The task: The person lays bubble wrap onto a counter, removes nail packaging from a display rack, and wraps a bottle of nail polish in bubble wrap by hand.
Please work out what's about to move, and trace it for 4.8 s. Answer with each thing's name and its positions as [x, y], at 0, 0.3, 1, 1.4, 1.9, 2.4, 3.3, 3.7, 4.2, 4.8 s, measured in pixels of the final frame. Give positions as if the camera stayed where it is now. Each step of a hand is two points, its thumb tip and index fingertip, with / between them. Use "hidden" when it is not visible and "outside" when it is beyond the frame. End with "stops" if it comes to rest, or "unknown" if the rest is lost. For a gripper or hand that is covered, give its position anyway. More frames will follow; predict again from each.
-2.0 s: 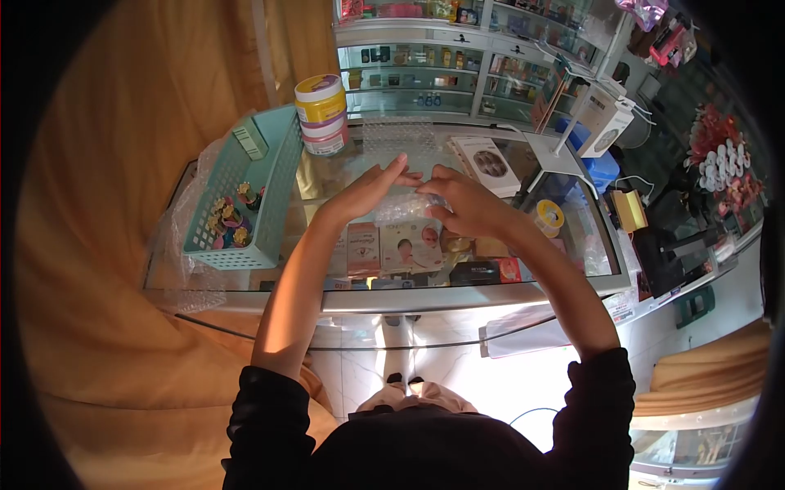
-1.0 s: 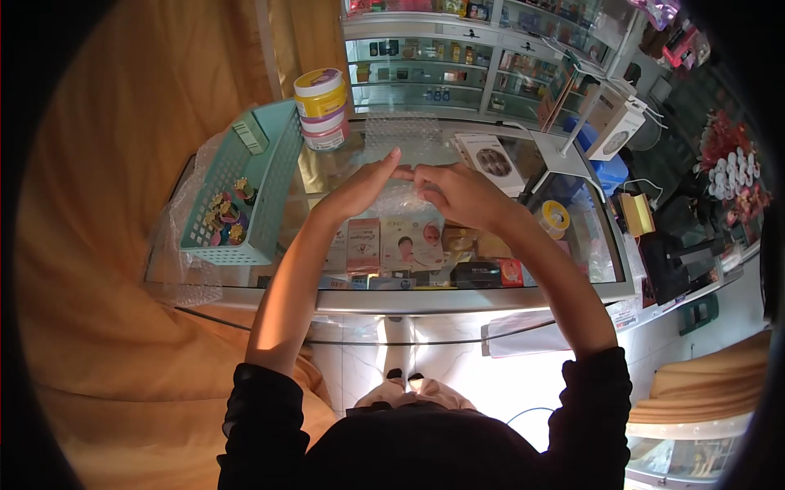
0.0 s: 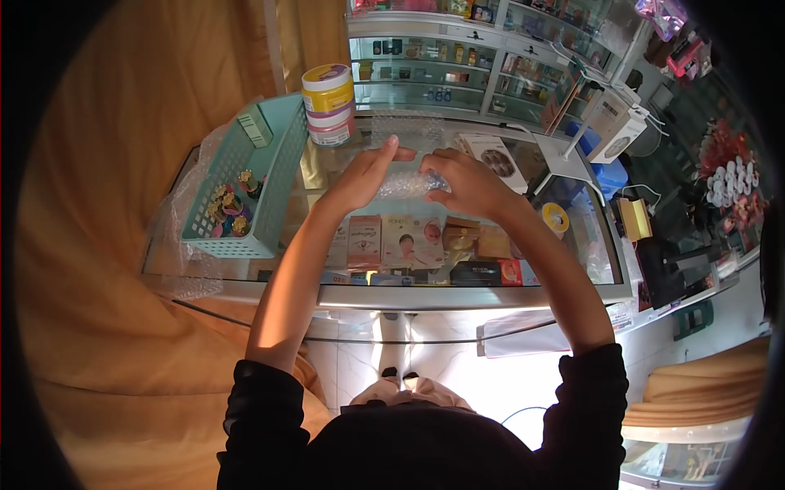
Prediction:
clear bubble wrap sheet: [408, 157] [407, 155] [407, 155] [401, 147] [375, 133] [380, 136] [432, 126] [422, 141] [391, 114] [405, 131]
blue nail polish bottle with gold cap: [432, 183] [420, 185] [434, 171] [417, 180] hidden hidden hidden hidden hidden [420, 163]
left hand: [393, 137]/[410, 156] [394, 141]/[408, 168] [396, 179]/[390, 194] [402, 146]/[400, 162] [383, 131]/[386, 150] [350, 107]/[379, 108] [391, 119]/[397, 127] [392, 123]/[395, 125] [395, 119]/[400, 126] [347, 86]/[408, 116]
right hand: [432, 198]/[428, 174] [424, 200]/[423, 175] [419, 182]/[429, 168] [399, 156]/[411, 156] [378, 161]/[381, 143] [438, 115]/[434, 137] [495, 127]/[502, 116] [503, 125]/[523, 111] [387, 170]/[400, 134] [415, 181]/[408, 138]

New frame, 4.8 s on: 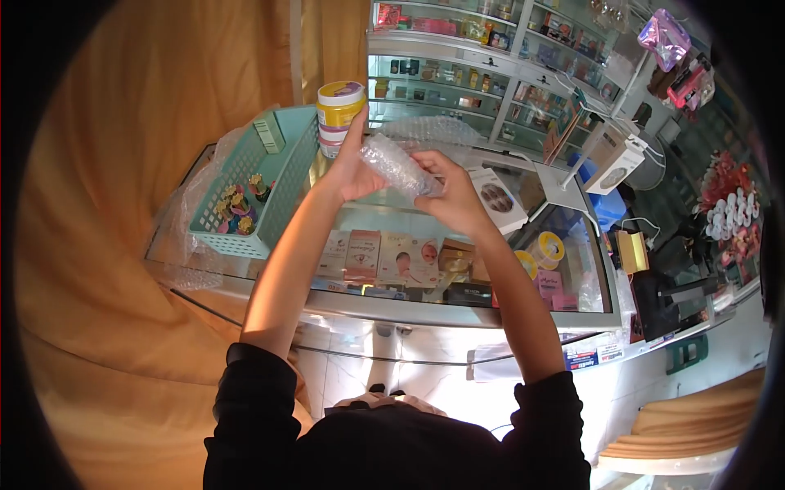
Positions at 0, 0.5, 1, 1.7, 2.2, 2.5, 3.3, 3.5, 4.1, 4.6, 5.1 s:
clear bubble wrap sheet: [408, 152] [402, 169] [404, 169] [396, 190] [405, 185] [404, 167] [405, 168] [408, 177] [406, 194] [409, 189] [411, 186]
blue nail polish bottle with gold cap: [421, 184] hidden hidden hidden hidden [429, 243] [425, 232] [431, 233] [429, 264] stops
left hand: [359, 104]/[413, 138] [408, 144]/[408, 145] [411, 144]/[400, 138] [417, 149]/[414, 173] unknown
right hand: [414, 200]/[411, 159] [438, 213]/[410, 183] [427, 214]/[401, 184] [422, 254]/[410, 222] [429, 234]/[421, 207] [424, 256]/[419, 226] [425, 251]/[415, 219] [430, 252]/[427, 220] [423, 280]/[419, 252] [435, 276]/[425, 251] [427, 275]/[418, 253]

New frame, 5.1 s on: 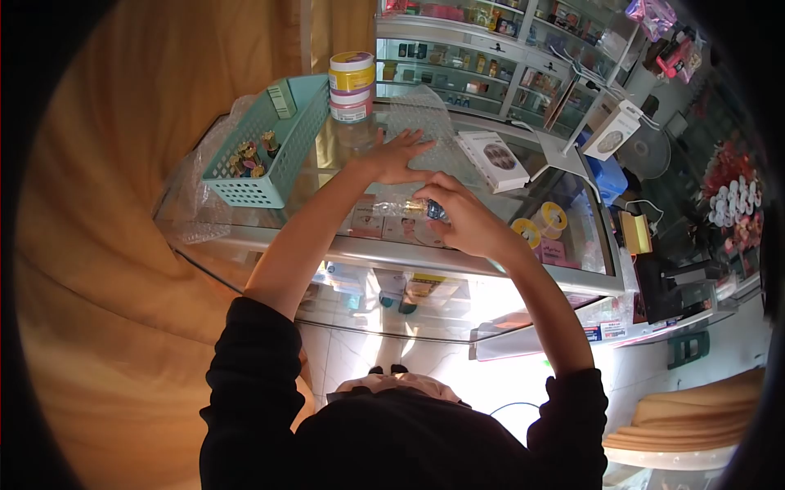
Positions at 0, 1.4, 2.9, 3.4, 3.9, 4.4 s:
left hand: [430, 182]/[433, 142] [423, 223]/[423, 211] [417, 219]/[414, 203] [415, 214]/[415, 197] [415, 215]/[413, 198] [419, 192]/[411, 188]
right hand: [431, 220]/[423, 199] [466, 205]/[462, 184] [434, 220]/[428, 202] [434, 217]/[431, 193] [470, 193]/[464, 176] [432, 209]/[430, 191]

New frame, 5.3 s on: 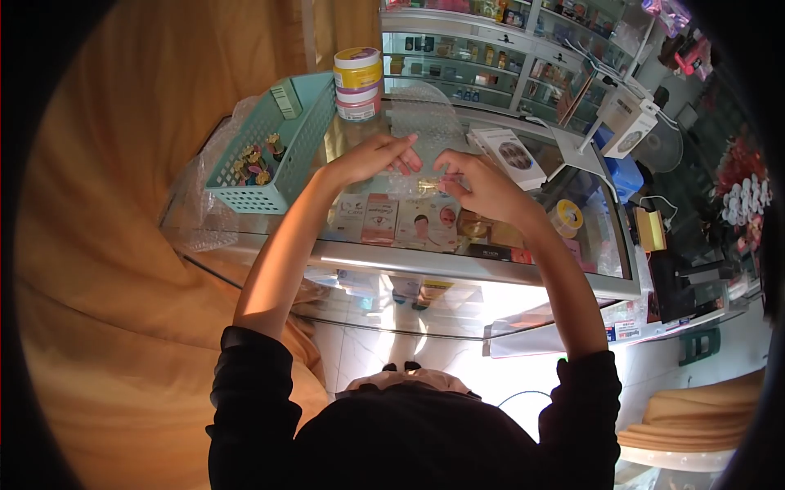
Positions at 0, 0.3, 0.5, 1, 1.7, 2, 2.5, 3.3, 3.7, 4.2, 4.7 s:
clear bubble wrap sheet: [424, 137] [423, 137] [422, 135] [423, 142] [433, 148] [432, 146] [431, 138] [427, 150] stops
blue nail polish bottle with gold cap: [443, 185] [439, 183] [441, 179] [445, 194] [440, 197] [444, 192] [448, 184] [446, 200] stops
left hand: [414, 135]/[416, 167] [412, 137]/[416, 167] [410, 138]/[415, 167] [425, 160]/[424, 167] [421, 175]/[423, 167] [422, 176]/[423, 166] [413, 173]/[426, 161] [416, 171]/[423, 159] [417, 200]/[413, 186] [421, 223]/[411, 202] [419, 218]/[408, 195]
right hand: [444, 188]/[445, 180] [442, 183]/[443, 173] [442, 192]/[442, 173] [446, 209]/[444, 190] [444, 204]/[451, 191] [444, 206]/[447, 184] [449, 197]/[448, 177] [446, 216]/[439, 195] [446, 216]/[440, 199] [450, 220]/[444, 203] [448, 214]/[440, 198]

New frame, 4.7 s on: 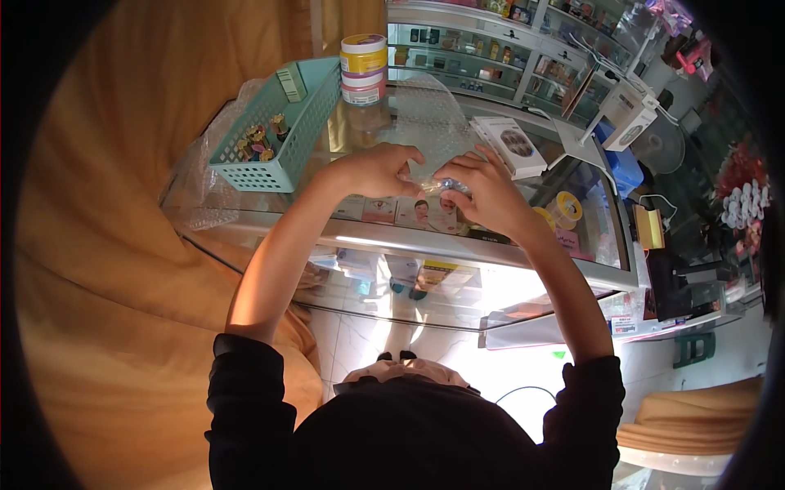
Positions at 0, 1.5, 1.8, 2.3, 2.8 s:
clear bubble wrap sheet: [430, 135] [431, 126] [431, 121] [431, 121] [431, 115]
blue nail polish bottle with gold cap: [446, 185] [448, 167] [448, 163] stops
left hand: [420, 198]/[410, 176] [438, 134]/[434, 149] [433, 123]/[431, 143] [428, 112]/[430, 135] [423, 107]/[431, 139]
right hand: [449, 196]/[441, 179] [448, 180]/[444, 157] [447, 173]/[447, 154] stops

